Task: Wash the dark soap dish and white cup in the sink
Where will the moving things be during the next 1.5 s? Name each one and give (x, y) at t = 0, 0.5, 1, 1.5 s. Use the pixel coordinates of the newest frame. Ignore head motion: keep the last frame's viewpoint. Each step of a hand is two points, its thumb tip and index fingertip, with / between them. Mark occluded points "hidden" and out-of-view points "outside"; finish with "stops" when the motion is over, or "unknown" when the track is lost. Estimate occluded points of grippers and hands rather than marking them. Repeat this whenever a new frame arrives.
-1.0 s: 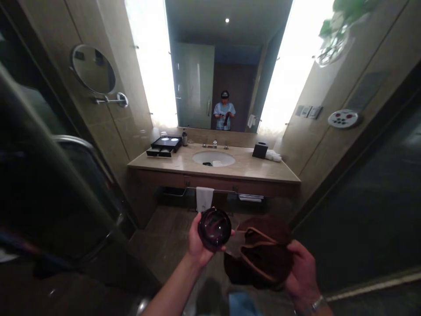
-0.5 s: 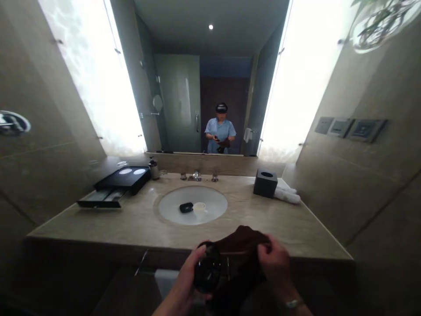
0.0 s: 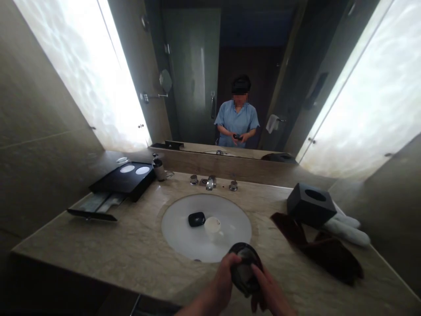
round dark glass dish: (245, 267) (292, 258) hidden hidden
black square soap dish: (197, 219) (197, 219) (194, 216) (195, 208)
left hand: (239, 256)/(249, 256) (187, 218)/(190, 215) (209, 218)/(208, 217) (201, 187)/(201, 185)
right hand: (258, 260)/(255, 256) (292, 261)/(295, 262) unknown

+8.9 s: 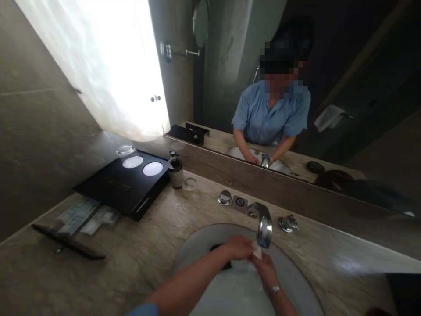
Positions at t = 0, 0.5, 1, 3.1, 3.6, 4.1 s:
brown cleaning cloth: hidden outside outside outside (246, 275) (232, 278)
black square soap dish: (221, 256) (221, 256) (221, 256) (230, 259) (219, 264) (221, 267)
white cup: hidden (245, 254) (245, 251) (374, 267) stops

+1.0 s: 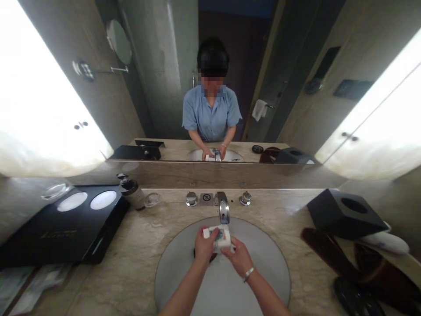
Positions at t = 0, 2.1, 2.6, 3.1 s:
brown cleaning cloth: (362, 263) (306, 250) (226, 257) (211, 264)
black square soap dish: (203, 255) (211, 251) (202, 261) (202, 262)
white cup: (218, 237) (297, 204) stops
left hand: (216, 228)/(210, 227) (200, 252)/(199, 246) (204, 262)/(204, 262) (205, 248)/(217, 250)
right hand: (221, 250)/(220, 239) (289, 252)/(284, 236) (218, 285)/(214, 251) (209, 263)/(208, 250)

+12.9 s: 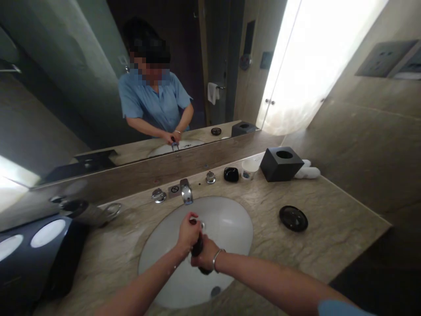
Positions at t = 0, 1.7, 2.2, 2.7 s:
brown cleaning cloth: (198, 247) (208, 247) hidden hidden
left hand: (199, 225)/(196, 218) (215, 225)/(213, 238) (245, 163)/(247, 161) (253, 167)/(252, 167)

